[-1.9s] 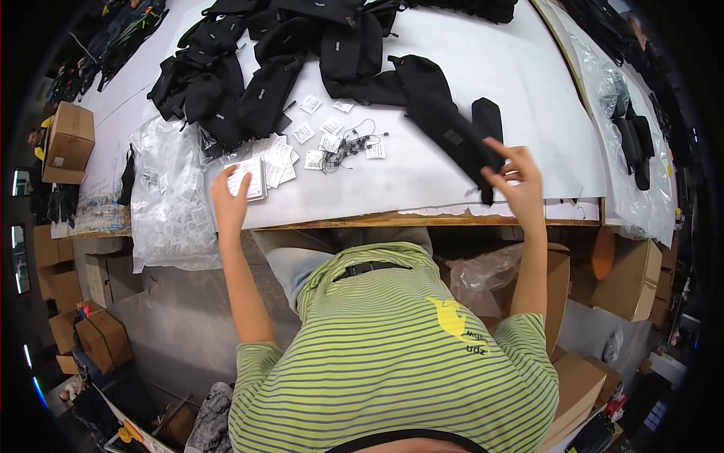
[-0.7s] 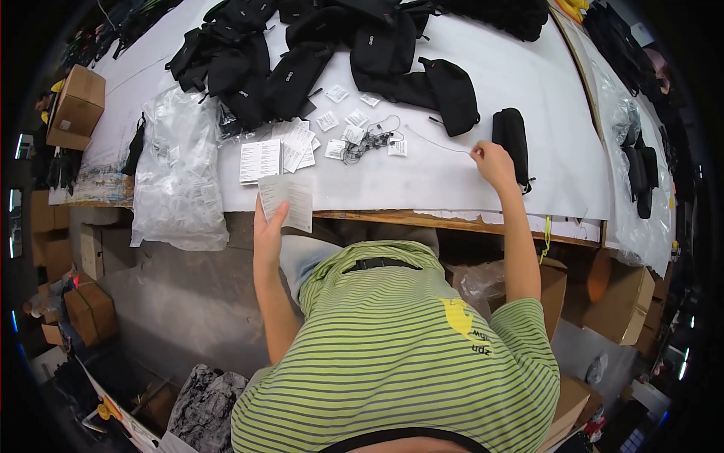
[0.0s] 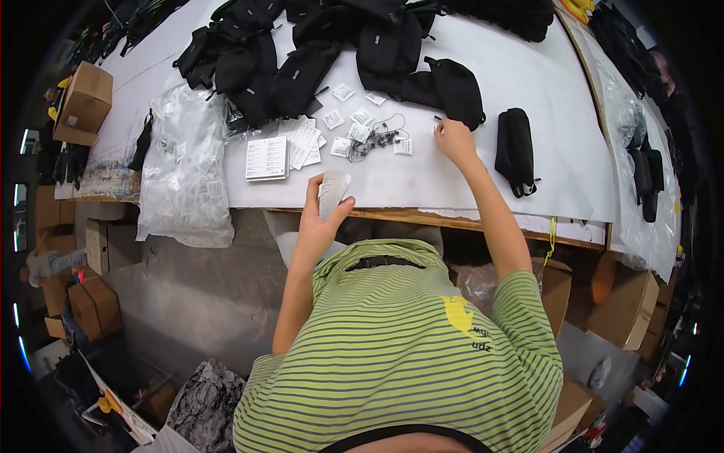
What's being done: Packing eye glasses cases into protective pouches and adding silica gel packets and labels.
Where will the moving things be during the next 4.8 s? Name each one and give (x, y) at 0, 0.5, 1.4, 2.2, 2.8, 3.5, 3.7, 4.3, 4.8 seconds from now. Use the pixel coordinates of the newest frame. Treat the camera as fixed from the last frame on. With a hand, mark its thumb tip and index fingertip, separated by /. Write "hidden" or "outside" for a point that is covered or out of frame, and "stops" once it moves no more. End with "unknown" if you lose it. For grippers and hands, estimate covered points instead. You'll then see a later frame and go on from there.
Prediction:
black zip pouch: hidden hidden hidden (348, 106) (350, 163) (343, 167) stops
black and white paper hang tags: (333, 194) (370, 192) (369, 223) (427, 219) (414, 214) (387, 210) (390, 208) (390, 194) (396, 188)
thin black tag string: (438, 125) (404, 174) (379, 195) (421, 194) (418, 197) (376, 204) (386, 197) (393, 201) (391, 210)
left hand: (352, 202)/(333, 179) (376, 192)/(371, 183) (374, 195)/(375, 197) (319, 105)/(317, 98) (393, 202)/(398, 192) (348, 193)/(348, 190) (356, 194)/(357, 194) (387, 208)/(383, 208) (387, 211)/(378, 206)
right hand: (438, 132)/(444, 137) (411, 175)/(411, 173) (386, 196)/(389, 194) (420, 201)/(423, 206) (421, 209)/(424, 209) (396, 206)/(398, 195) (411, 196)/(413, 191) (398, 197)/(396, 200) (395, 205)/(398, 209)

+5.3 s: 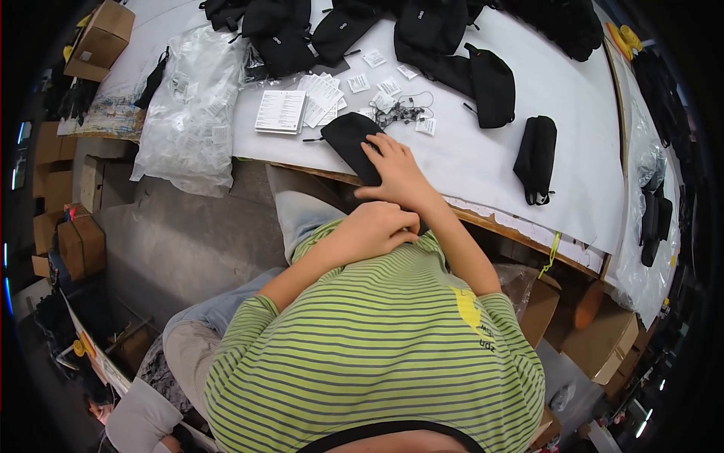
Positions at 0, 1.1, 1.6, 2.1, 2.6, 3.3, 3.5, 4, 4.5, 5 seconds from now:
black zip pouch: (356, 143) (392, 172) (366, 162) (379, 219) (389, 216) (391, 208) (397, 208) (399, 159) (369, 139) (400, 176)
black and white paper hang tags: hidden (433, 224) (483, 177) (476, 153) (465, 137) hidden hidden hidden hidden hidden
thin black tag string: hidden hidden (450, 150) (450, 178) (457, 179) hidden hidden hidden hidden hidden
left hand: (413, 237)/(407, 230) (373, 181)/(373, 170) (345, 172)/(337, 160) (363, 224)/(356, 214) (366, 228)/(362, 212) (369, 128)/(366, 116) (358, 118)/(354, 110) (382, 142)/(373, 114) (356, 144)/(353, 119) (400, 162)/(401, 150)
right hand: (365, 178)/(363, 146) (429, 194)/(428, 150) (486, 169)/(473, 165) (484, 145)/(469, 145) (470, 134)/(466, 152) (403, 229)/(424, 220) (407, 226)/(426, 218) (413, 188)/(436, 186) (437, 157)/(436, 167) (449, 129)/(460, 104)

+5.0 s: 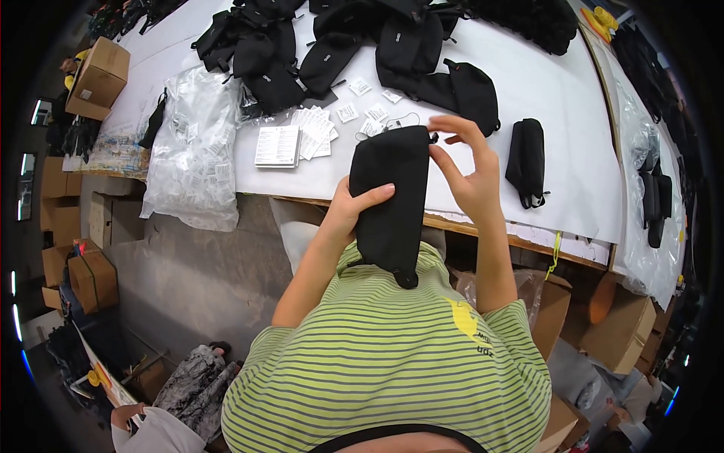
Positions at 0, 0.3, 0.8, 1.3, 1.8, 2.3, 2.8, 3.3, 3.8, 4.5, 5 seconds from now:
black zip pouch: (390, 198) (389, 203) (393, 214) (385, 200) (350, 167) (346, 170) (352, 172) (378, 189) (357, 154) (387, 192) (403, 235)
left hand: (390, 185)/(392, 174) (390, 180)/(393, 174) (394, 195)/(403, 182) (389, 146)/(396, 144) (343, 110)/(359, 120) (339, 115)/(352, 118) (351, 118)/(364, 124) (385, 136)/(389, 133) (343, 114)/(357, 117) (362, 199)/(351, 141) (367, 211)/(373, 208)
right hand: (432, 148)/(439, 123) (432, 153)/(437, 147) (439, 161)/(444, 154) (427, 144)/(432, 141) (386, 226)/(387, 219) (380, 216)/(382, 211) (386, 206)/(388, 201) (420, 147)/(425, 145) (396, 212)/(394, 196) (425, 180)/(414, 164) (445, 239)/(431, 217)

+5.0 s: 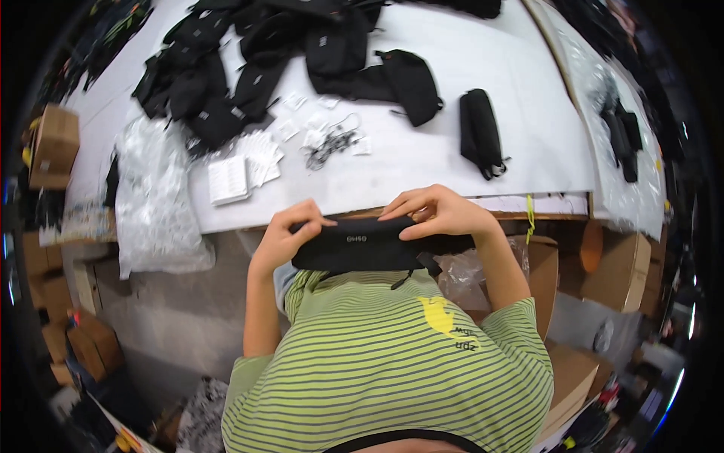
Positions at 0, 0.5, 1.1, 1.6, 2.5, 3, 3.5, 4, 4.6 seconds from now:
black zip pouch: (360, 245) (535, 117) (504, 120) (505, 131) stops
black and white paper hang tags: (228, 179) (227, 178) (221, 180) (240, 212) (283, 204) (306, 203) (312, 205) (320, 231) (352, 182)
thin black tag string: hidden hidden hidden (360, 130) (379, 133) (368, 132) (340, 179) (333, 198) (362, 166)
left hand: (323, 227)/(329, 222) (214, 183)/(190, 181) (224, 193)/(207, 192) (243, 210)/(230, 201) (300, 201)/(288, 190) (321, 201)/(313, 198) (323, 198)/(316, 199) (315, 209)/(321, 207) (339, 111)/(329, 110)
right hand: (407, 236)/(388, 217) (527, 150)/(537, 131) (481, 137)/(499, 115) (364, 132)/(370, 129) (384, 139)/(388, 135) (358, 143)/(365, 144) (334, 183)/(340, 177) (337, 201)/(338, 194) (368, 170)/(368, 177)

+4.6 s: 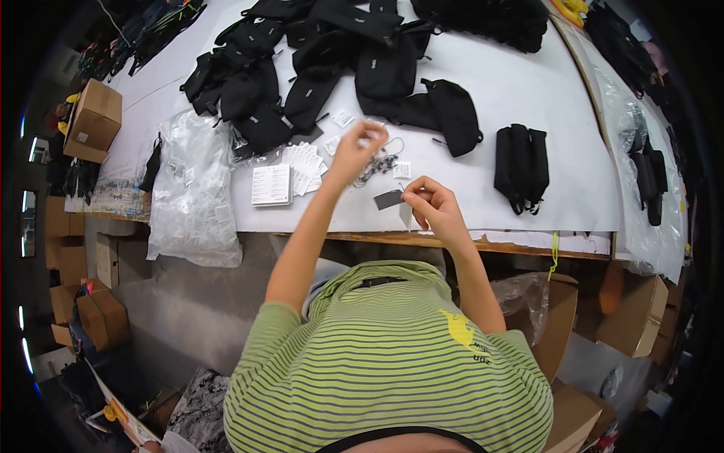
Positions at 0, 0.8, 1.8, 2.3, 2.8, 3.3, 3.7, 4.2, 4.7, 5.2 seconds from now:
black zip pouch: hidden (365, 82) (337, 219) (324, 222) (335, 216) (335, 216) (335, 216) (335, 216) (374, 195) (369, 197)
black zip pouch: hidden (408, 74) (357, 135) stops
black and white paper hang tags: (394, 204) (434, 224) (396, 225) (371, 229) (374, 254) (382, 233) (380, 231) (388, 224) (440, 212) (415, 220)
thin black tag string: (402, 190) (442, 213) (370, 245) (351, 249) (362, 248) (378, 245) (376, 246) (387, 234) (423, 209) (425, 205)
left hand: (385, 136)/(375, 133) (353, 107)/(354, 92) (361, 258)/(353, 258) (345, 254)/(345, 249) (332, 249)/(334, 249) (372, 248)/(371, 253) (371, 247)/(368, 254) (381, 231)/(376, 227) (346, 201)/(354, 191) (353, 208)/(355, 197)
right hand: (407, 195)/(406, 201) (446, 219)/(442, 221) (379, 242)/(380, 236) (361, 256)/(361, 246) (385, 245)/(385, 237) (387, 236)/(388, 239) (379, 237)/(383, 245) (390, 228)/(400, 241) (449, 206)/(450, 222) (434, 228)/(427, 207)

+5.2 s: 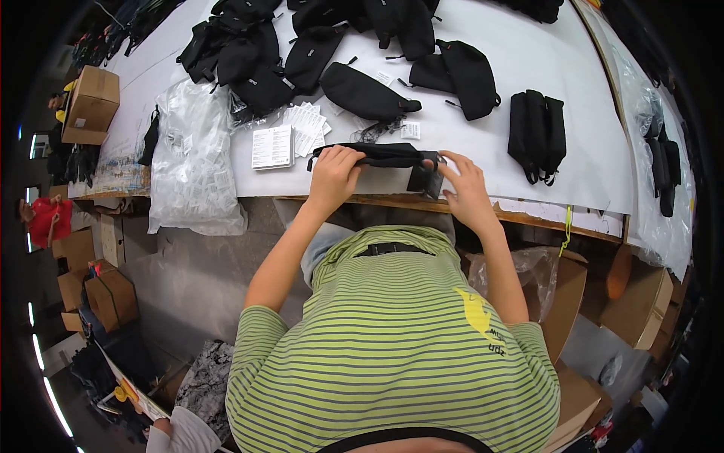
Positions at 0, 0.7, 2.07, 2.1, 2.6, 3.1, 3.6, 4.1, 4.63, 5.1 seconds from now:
black zip pouch: (376, 155) (387, 191) (418, 225) (417, 226) (423, 217) (429, 163) (373, 149) (406, 185) (357, 155) (393, 166)
black and white paper hang tags: (425, 181) (516, 163) hidden hidden hidden hidden hidden hidden hidden hidden
thin black tag string: (436, 165) (460, 153) hidden hidden hidden hidden hidden hidden hidden hidden
left hand: (360, 168)/(361, 156) (363, 198)/(359, 188) (402, 222)/(406, 212) (399, 224)/(403, 215) (414, 132)/(413, 125) (411, 141)/(396, 116) (355, 135)/(356, 126) (407, 164)/(405, 156) (341, 119)/(351, 115) (349, 169)/(354, 157)
right hand: (445, 190)/(438, 168) (535, 177)/(495, 153) (423, 219)/(431, 214) (422, 222)/(429, 215) (443, 229)/(452, 219) (450, 187)/(458, 180) (447, 165)/(441, 158) (438, 147)/(440, 130) (414, 208)/(409, 195) (432, 191)/(421, 149)

